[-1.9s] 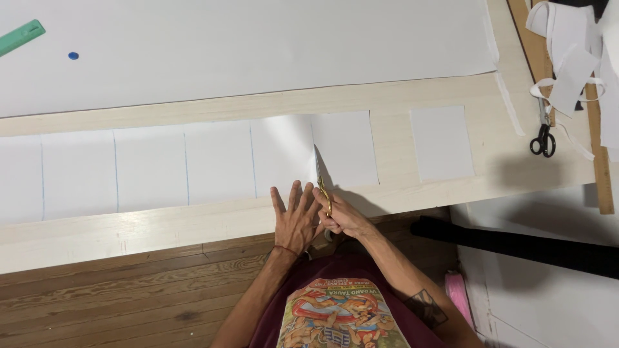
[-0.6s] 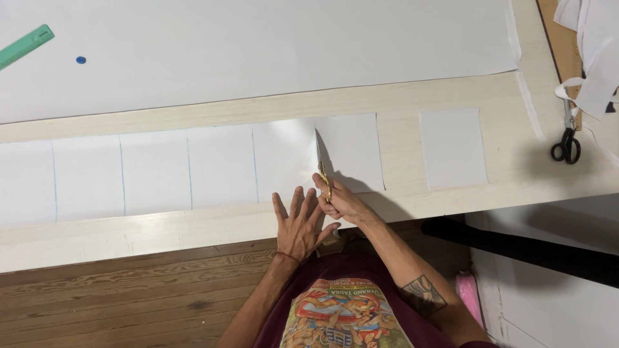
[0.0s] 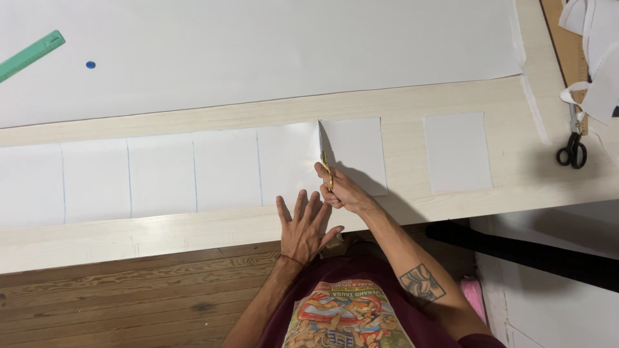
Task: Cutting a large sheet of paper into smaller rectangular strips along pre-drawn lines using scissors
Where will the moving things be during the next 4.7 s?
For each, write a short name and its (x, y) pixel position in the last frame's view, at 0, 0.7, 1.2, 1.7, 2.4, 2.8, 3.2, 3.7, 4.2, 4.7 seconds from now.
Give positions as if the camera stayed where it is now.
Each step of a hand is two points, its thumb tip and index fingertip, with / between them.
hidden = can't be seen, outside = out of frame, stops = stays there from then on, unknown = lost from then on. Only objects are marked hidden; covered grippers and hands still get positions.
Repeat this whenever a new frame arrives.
gold-handled scissors: (324, 158) (379, 148) (434, 147) (509, 155) (519, 131) (526, 126) (495, 126) (496, 117) (500, 130) (509, 156)
long paper strip with blue lines: (193, 172) (173, 179) stops
white paper rectangle: (356, 157) (356, 157) (381, 161) (454, 153) (466, 149) (464, 150) (433, 151) (422, 149) stops
left hand: (342, 227)/(329, 203) (346, 220)/(339, 197) (381, 207)/(383, 204) (443, 197)/(442, 197) (457, 192)/(448, 162) (457, 193)/(447, 168) (424, 193)/(413, 166) stops
right hand: (316, 162)/(316, 177) (369, 151)/(361, 162) (408, 167)/(420, 159) (477, 173)/(495, 165) (485, 150)/(502, 137) (489, 145)/(508, 136) (465, 146)/(482, 136) (461, 137)/(479, 129) (460, 143)/(482, 141) (469, 158)/(486, 161)

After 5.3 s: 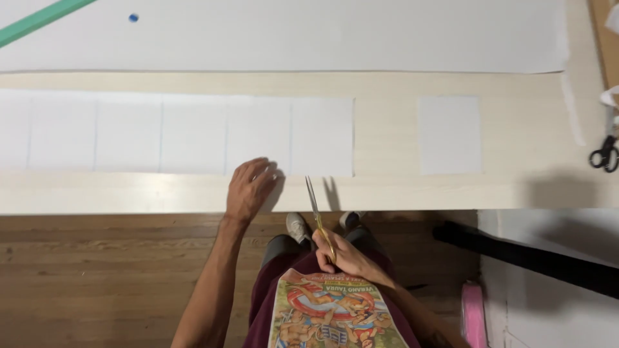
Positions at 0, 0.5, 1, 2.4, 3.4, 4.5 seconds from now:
gold-handled scissors: (318, 218) (308, 214) (306, 210) (304, 200) (301, 180) (293, 172)
long paper strip with blue lines: (174, 133) (185, 139) (189, 139) (189, 141) (190, 142) (184, 141)
left hand: (277, 177)/(276, 171) (288, 178)/(286, 178) (293, 179)/(291, 180) (292, 179)/(295, 181) (294, 182)/(296, 182) (314, 209)/(304, 181)
right hand: (318, 234)/(312, 248) (300, 225)/(295, 233) (299, 222)/(294, 231) (296, 210)/(290, 220) (294, 181)/(289, 215) (285, 169)/(294, 210)

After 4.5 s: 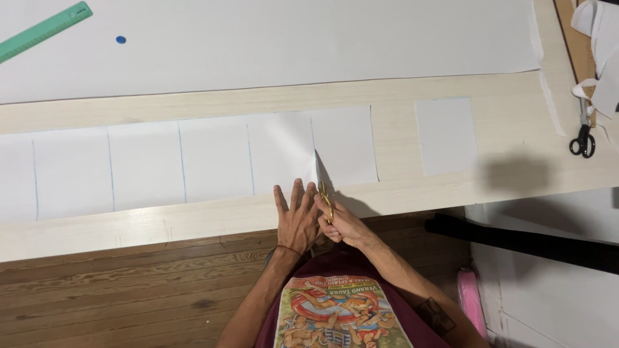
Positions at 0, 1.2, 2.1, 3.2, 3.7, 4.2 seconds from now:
gold-handled scissors: (321, 187) (317, 163) (313, 141) (432, 127) (489, 138) (503, 115)
long paper strip with blue lines: (184, 161) (180, 167) (179, 167) (172, 170) stops
white paper rectangle: hidden hidden (345, 144) (381, 142) (444, 139) (448, 134)
left hand: (332, 219)/(319, 192) (339, 218)/(323, 192) (339, 217)/(325, 188) (392, 188)/(393, 187) (440, 181)/(437, 179) (458, 172)/(434, 143)
right hand: (312, 184)/(326, 225) (311, 167)/(309, 194) (303, 147)/(303, 163) (410, 154)/(424, 139) (471, 164)/(483, 154) (479, 131)/(490, 126)

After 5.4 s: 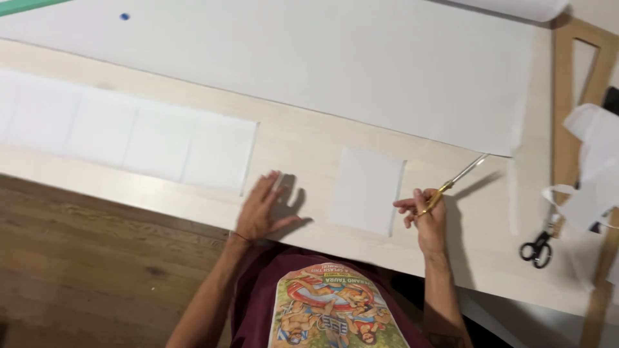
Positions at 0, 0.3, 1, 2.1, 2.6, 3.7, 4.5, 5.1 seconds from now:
gold-handled scissors: (446, 187) (336, 200) (200, 227) (186, 209) (187, 202) (191, 188) (178, 181) (182, 169)
long paper strip with blue lines: (121, 133) (113, 127) (133, 131) (131, 130) (123, 131) (125, 136) (132, 136) (133, 138)
left hand: (300, 216)/(287, 185) (174, 172)/(160, 141) (185, 187)/(184, 168) (183, 183)/(186, 184) (168, 184)/(173, 186) (173, 183)/(171, 187) (191, 211)/(193, 186) (197, 216)/(197, 184)
right hand: (419, 189)/(422, 194) (342, 211)/(323, 211) (189, 241)/(188, 253) (174, 220)/(173, 232) (174, 213)/(172, 223) (180, 195)/(178, 207) (170, 182)/(160, 209) (173, 172)/(171, 192)

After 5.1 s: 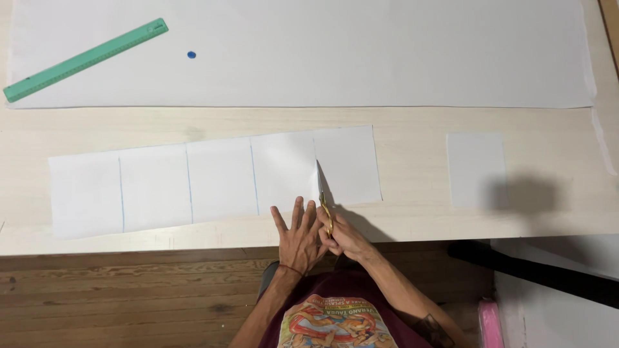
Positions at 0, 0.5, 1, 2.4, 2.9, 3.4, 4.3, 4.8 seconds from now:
gold-handled scissors: (322, 197) (320, 186) (318, 173) (399, 178) (458, 166) (535, 183) (510, 143) (481, 130)
long paper strip with blue lines: (221, 180) (222, 180) (220, 182) (191, 183) stops
white paper rectangle: hidden hidden hidden (346, 166) (395, 173) (460, 171) (441, 167) (414, 162)
left hand: (335, 240)/(325, 208) (337, 236)/(325, 207) (340, 233)/(326, 208) (336, 207)/(337, 201) (410, 222)/(410, 222) (471, 212)/(468, 212) (454, 207)/(437, 178) (417, 209)/(402, 175)
right hand: (319, 202)/(314, 223) (315, 193)/(314, 218) (314, 180)/(311, 194) (377, 194)/(382, 202) (439, 194)/(451, 180) (508, 199)/(526, 194) (488, 163)/(497, 154) (461, 148)/(470, 144)

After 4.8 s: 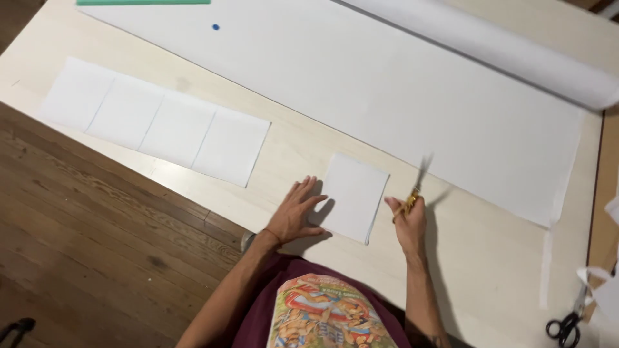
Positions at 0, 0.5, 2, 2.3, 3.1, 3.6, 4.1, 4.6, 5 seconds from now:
gold-handled scissors: (415, 191) (302, 201) (196, 193) (196, 192) (195, 176) (196, 170) (203, 163) (193, 159) (192, 152)
long paper strip with blue lines: (155, 121) (165, 130) (192, 122) (191, 121) (192, 125) (197, 127) (192, 122) (198, 127) (195, 127)
left hand: (326, 234)/(327, 197) (179, 156)/(172, 117) (193, 158)/(189, 161) (191, 160)/(193, 163) (190, 165)/(194, 166) (191, 171)/(190, 172) (192, 177)/(202, 165) (200, 192)/(208, 169) (200, 192)/(207, 168)
right hand: (389, 198)/(403, 201) (284, 216)/(285, 219) (182, 196)/(177, 208) (181, 195)/(176, 207) (180, 178)/(172, 193) (185, 166)/(177, 181) (201, 163)/(189, 179) (189, 160)/(175, 185) (183, 151)/(170, 177)

